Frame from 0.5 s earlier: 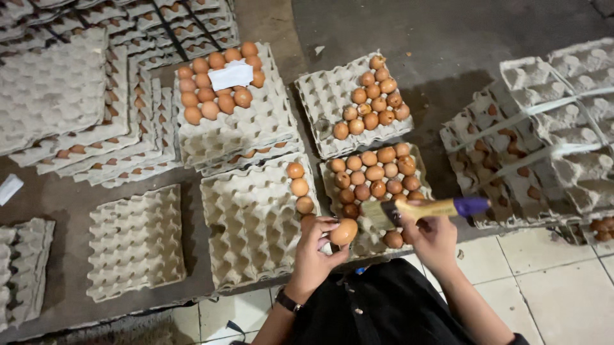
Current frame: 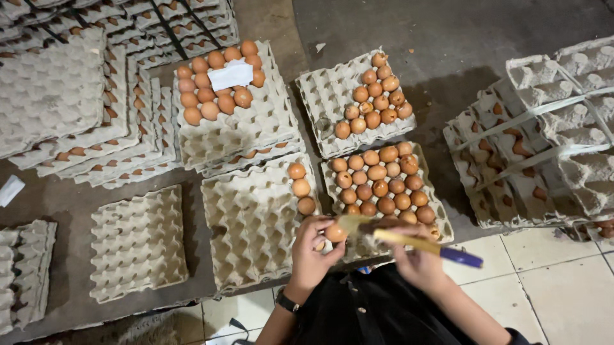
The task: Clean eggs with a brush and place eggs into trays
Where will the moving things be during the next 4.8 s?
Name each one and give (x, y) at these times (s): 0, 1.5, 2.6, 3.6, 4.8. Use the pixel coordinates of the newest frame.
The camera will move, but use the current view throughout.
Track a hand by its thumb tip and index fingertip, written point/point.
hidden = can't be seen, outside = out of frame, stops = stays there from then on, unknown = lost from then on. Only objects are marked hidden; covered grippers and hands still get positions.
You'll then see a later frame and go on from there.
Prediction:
brush with yellow and purple handle: (411, 241) (455, 213) (459, 214) (407, 248) (420, 220)
light brown egg: (336, 232) (276, 176) stops
dark brown egg: (352, 211) (352, 211) (356, 208) (337, 228) (327, 203)
left hand: (346, 251)/(335, 232) (280, 191)/(274, 173) (356, 225)/(354, 209) (351, 248)/(314, 203) (336, 221)/(330, 198)
right hand: (389, 247)/(386, 238) (434, 217)/(446, 208) (435, 218)/(449, 208) (388, 245)/(383, 234) (406, 230)/(410, 217)

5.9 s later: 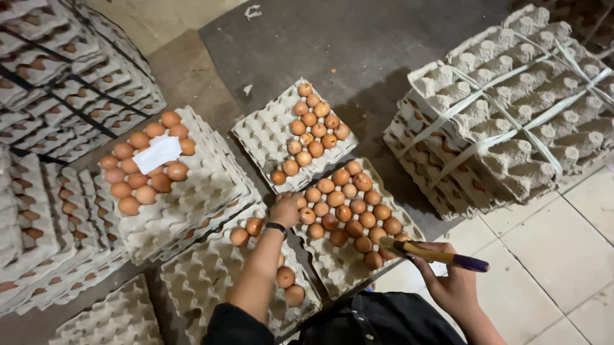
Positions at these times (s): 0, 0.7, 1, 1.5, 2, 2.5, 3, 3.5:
brush with yellow and purple handle: (432, 255) (413, 259) (380, 242) (392, 281) (376, 300) (387, 273) (410, 241) (427, 245)
light brown egg: (299, 201) (315, 233) (311, 263) (300, 274) (293, 278) (294, 284) (291, 262) (277, 177)
left hand: (301, 214)/(303, 200) (321, 257)/(308, 229) (318, 286)/(302, 262) (308, 297)/(292, 270) (302, 300)/(288, 271) (302, 309)/(287, 278) (303, 281)/(281, 259) (286, 189)/(278, 172)
right hand: (415, 264)/(419, 252) (385, 269)/(391, 253) (365, 253)/(363, 241) (366, 288)/(364, 277) (360, 294)/(345, 299) (370, 280)/(369, 266) (392, 256)/(392, 239) (408, 250)/(407, 243)

